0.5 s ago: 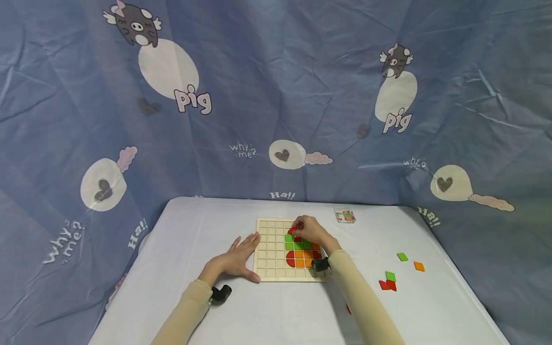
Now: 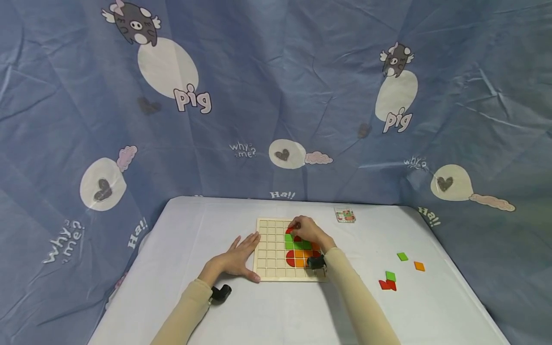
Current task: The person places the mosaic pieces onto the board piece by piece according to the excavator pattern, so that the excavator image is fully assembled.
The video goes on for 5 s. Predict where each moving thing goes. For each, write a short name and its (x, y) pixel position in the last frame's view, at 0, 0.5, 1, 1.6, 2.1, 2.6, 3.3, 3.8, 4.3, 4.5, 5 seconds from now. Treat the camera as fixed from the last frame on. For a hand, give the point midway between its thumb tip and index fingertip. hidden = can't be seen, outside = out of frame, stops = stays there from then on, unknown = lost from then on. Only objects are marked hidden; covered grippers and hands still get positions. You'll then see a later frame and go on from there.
orange square tile: (419, 266) (419, 266) (419, 266) (420, 265) (421, 264) (419, 264) (339, 236) (302, 232) (296, 231) stops
right hand: (284, 231) (284, 229) (321, 231) (398, 254) (417, 268) (413, 265) (333, 238) (298, 232) (291, 231) stops

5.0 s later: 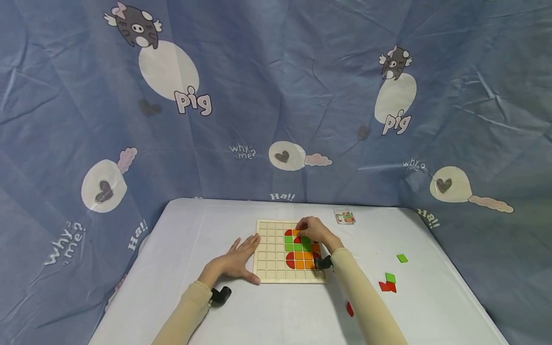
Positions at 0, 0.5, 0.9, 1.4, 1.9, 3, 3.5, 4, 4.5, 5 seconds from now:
red quarter-circle tile: (349, 309) (349, 309) (349, 309) (351, 307) hidden (338, 280) (325, 242) (309, 232) (306, 232) (304, 232)
right hand: (291, 232) (311, 240) (336, 276) (342, 307) (339, 287) (332, 282) (318, 245) (302, 234) (300, 234) (298, 233)

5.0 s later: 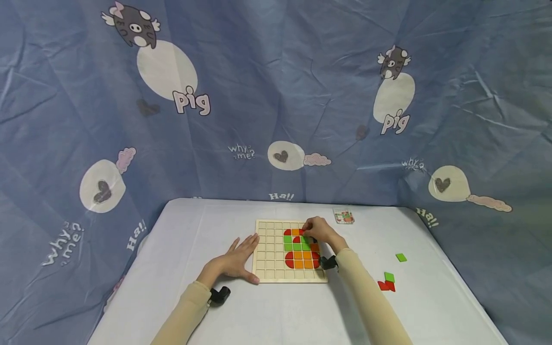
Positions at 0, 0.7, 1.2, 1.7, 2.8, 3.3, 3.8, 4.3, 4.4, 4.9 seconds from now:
orange square tile: (357, 275) (357, 275) (357, 275) (357, 275) (360, 274) (359, 271) (312, 245) (281, 241) stops
right hand: (297, 233) (296, 232) (298, 230) (330, 245) (352, 276) (352, 272) (307, 246) (276, 242) stops

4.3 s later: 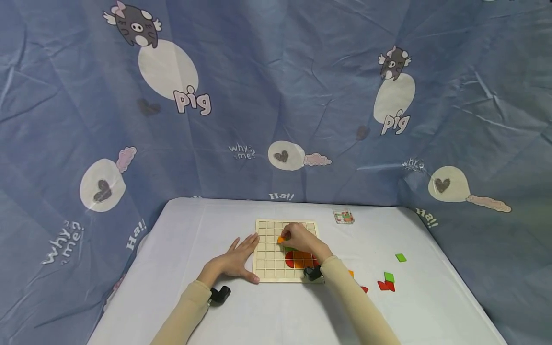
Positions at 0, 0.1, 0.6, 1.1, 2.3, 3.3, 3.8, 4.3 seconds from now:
green square tile: (400, 258) (400, 258) (400, 258) (400, 258) (401, 257) (338, 242) (280, 240) (271, 238)
right hand: (276, 242) (275, 241) (273, 240) (279, 236) (396, 257) (332, 243) (273, 240) (265, 239)

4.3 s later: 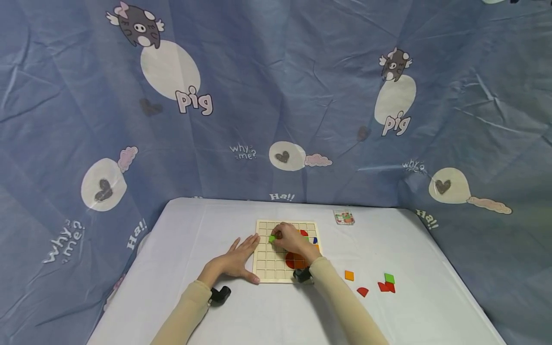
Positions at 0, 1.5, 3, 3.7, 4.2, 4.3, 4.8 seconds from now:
red quarter-circle tile: (363, 291) hidden (348, 273) (272, 239) (264, 238) stops
right hand: (266, 239) (301, 250) (342, 275) (267, 240) (259, 238) stops

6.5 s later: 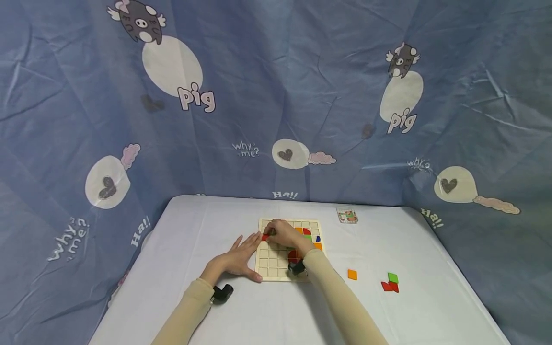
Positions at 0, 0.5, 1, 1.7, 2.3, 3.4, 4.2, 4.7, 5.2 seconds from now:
green square tile: (393, 278) (393, 278) (393, 278) (393, 278) (392, 276) (374, 261) (271, 246) (264, 245) (265, 245)
right hand: (260, 237) (261, 233) (259, 236) (302, 249) (384, 274) (365, 263) (265, 247) (259, 244) (259, 244)

